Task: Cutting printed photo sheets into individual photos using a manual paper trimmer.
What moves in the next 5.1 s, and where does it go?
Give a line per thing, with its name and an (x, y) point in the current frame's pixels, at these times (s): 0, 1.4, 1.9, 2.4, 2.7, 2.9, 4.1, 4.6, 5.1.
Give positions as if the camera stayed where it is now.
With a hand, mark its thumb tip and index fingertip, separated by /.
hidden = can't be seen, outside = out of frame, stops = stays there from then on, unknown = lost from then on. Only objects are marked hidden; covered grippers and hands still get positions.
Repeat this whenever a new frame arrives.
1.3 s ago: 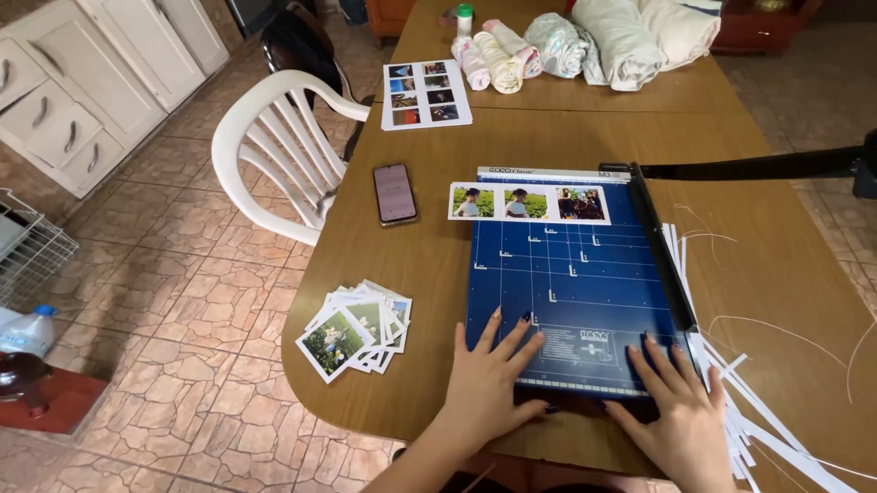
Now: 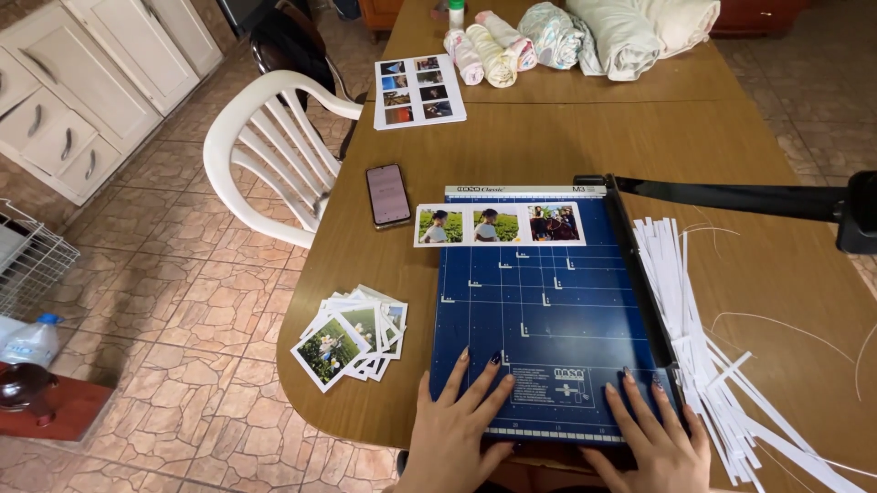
blue paper trimmer: (545, 312) (542, 314) (542, 314) (542, 314) (542, 314) (542, 314) (527, 327) stops
photo strip of a child in a green field: (499, 225) (497, 215) (502, 195) (515, 241) (572, 316) (590, 317) (577, 335) (588, 332) (592, 326)
left hand: (517, 446)/(513, 377) (416, 212)/(416, 212) (426, 200)/(423, 200) (432, 241)/(426, 225) (483, 291)/(482, 280) (501, 301)/(499, 291) (472, 352)/(441, 300) (512, 342)/(521, 302) (531, 340)/(540, 303)
right hand: (581, 449)/(609, 385) (577, 446)/(607, 389) (577, 446)/(607, 388) (578, 447)/(608, 389) (579, 447)/(607, 390) (578, 447)/(607, 389) (623, 447)/(655, 408) (732, 370)/(734, 352) (800, 270)/(844, 190)

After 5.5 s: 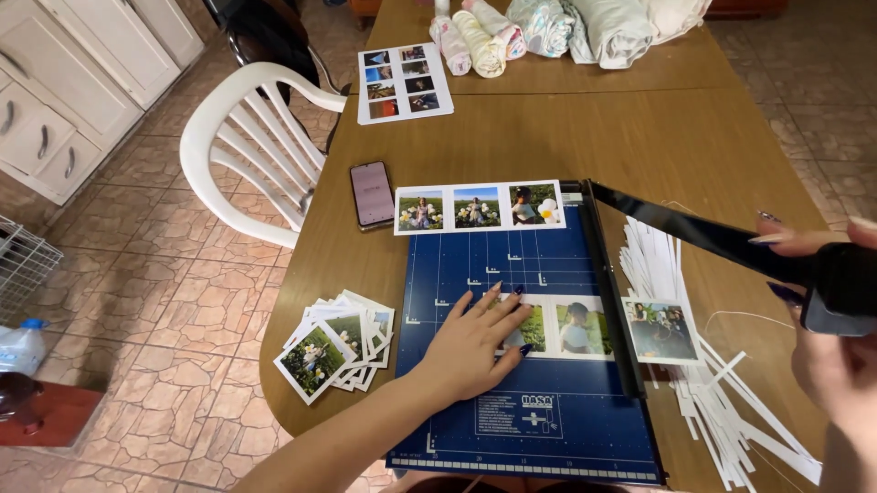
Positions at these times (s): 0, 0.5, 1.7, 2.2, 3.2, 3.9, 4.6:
black trimmer blade arm: (747, 251) (738, 270) (741, 282) stops
right hand: (822, 297)/(849, 233) (778, 339)/(789, 267) (687, 322)/(688, 345) (693, 320)/(685, 332) (699, 322)/(686, 326) (699, 321)/(689, 326) unknown

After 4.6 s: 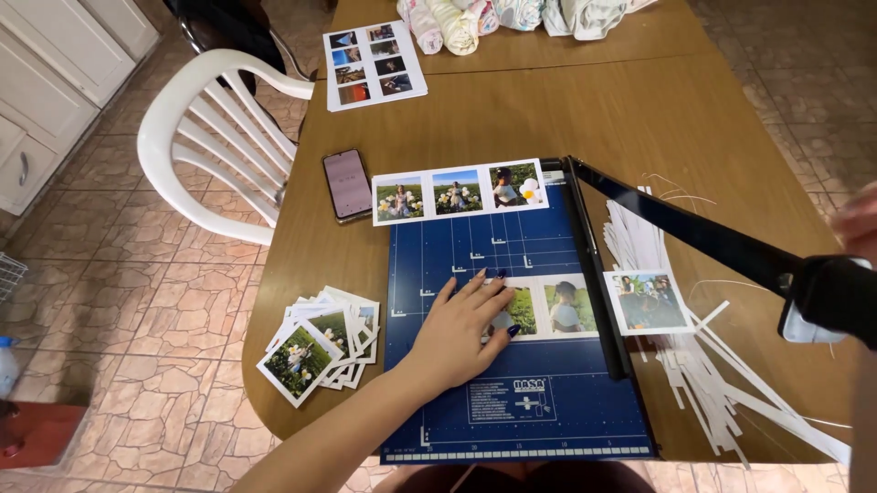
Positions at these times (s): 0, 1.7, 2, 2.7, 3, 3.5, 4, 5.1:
black trimmer blade arm: (726, 246) hidden hidden (650, 324) (700, 267) (715, 223) (725, 232) (716, 252)
photo strip of a child in a green field: (573, 305) (542, 307) (543, 307) (542, 307) (542, 307) (537, 306) (556, 310) (551, 306)
left hand: (507, 330)/(513, 291) (505, 329)/(511, 288) (505, 331)/(512, 290) (506, 331)/(512, 290) (506, 331)/(512, 292) (507, 329)/(511, 291) (526, 337)/(527, 296) (527, 334)/(527, 291)

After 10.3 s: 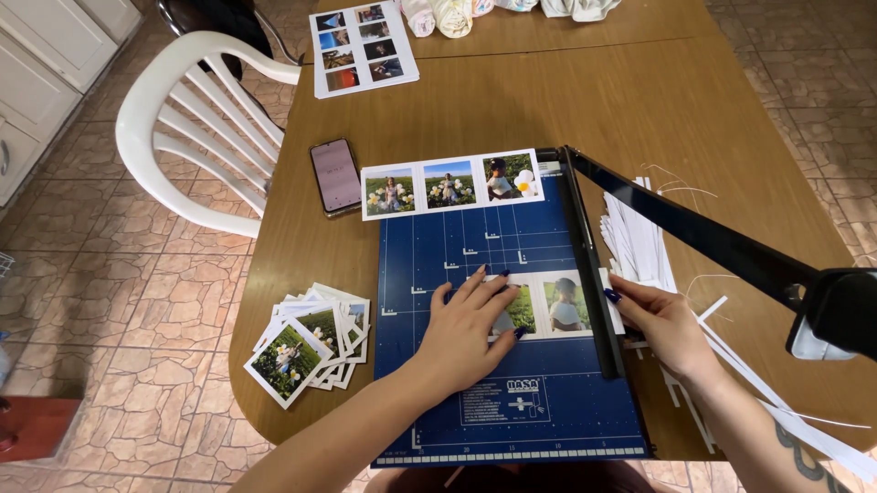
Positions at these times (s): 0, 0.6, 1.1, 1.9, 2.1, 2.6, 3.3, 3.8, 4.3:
black trimmer blade arm: (729, 249) (729, 249) (729, 249) (729, 249) (729, 249) (729, 249) (646, 319) (633, 332) (628, 332)
right hand: (606, 297)/(609, 278) (607, 297)/(609, 277) (607, 296)/(609, 276) (609, 297)/(610, 277) (610, 297)/(611, 276) (769, 298)/(755, 266) outside outside outside

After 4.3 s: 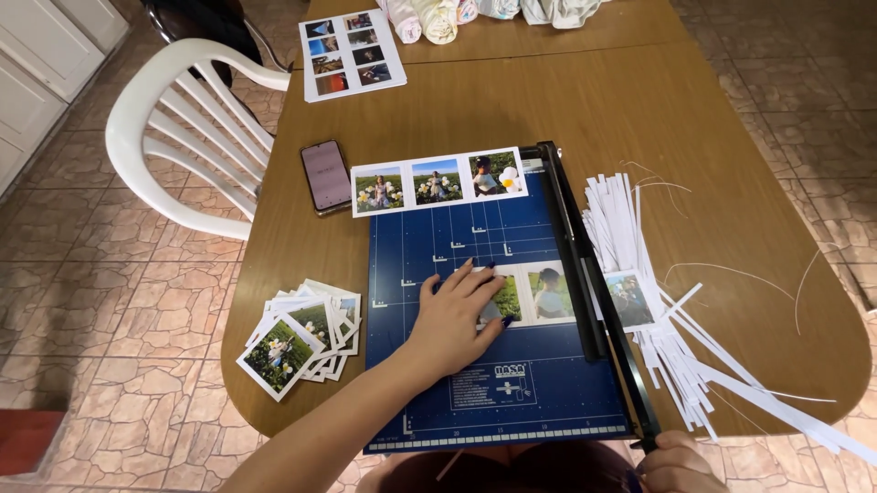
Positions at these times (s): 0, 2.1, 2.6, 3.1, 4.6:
black trimmer blade arm: (608, 318) hidden hidden (691, 231) (691, 231)
photo strip of a child in a green field: (525, 296) (577, 289) stops
left hand: (501, 320)/(503, 281) (548, 313)/(551, 270) (532, 314)/(536, 271) (534, 311)/(537, 270) (544, 313)/(540, 270)

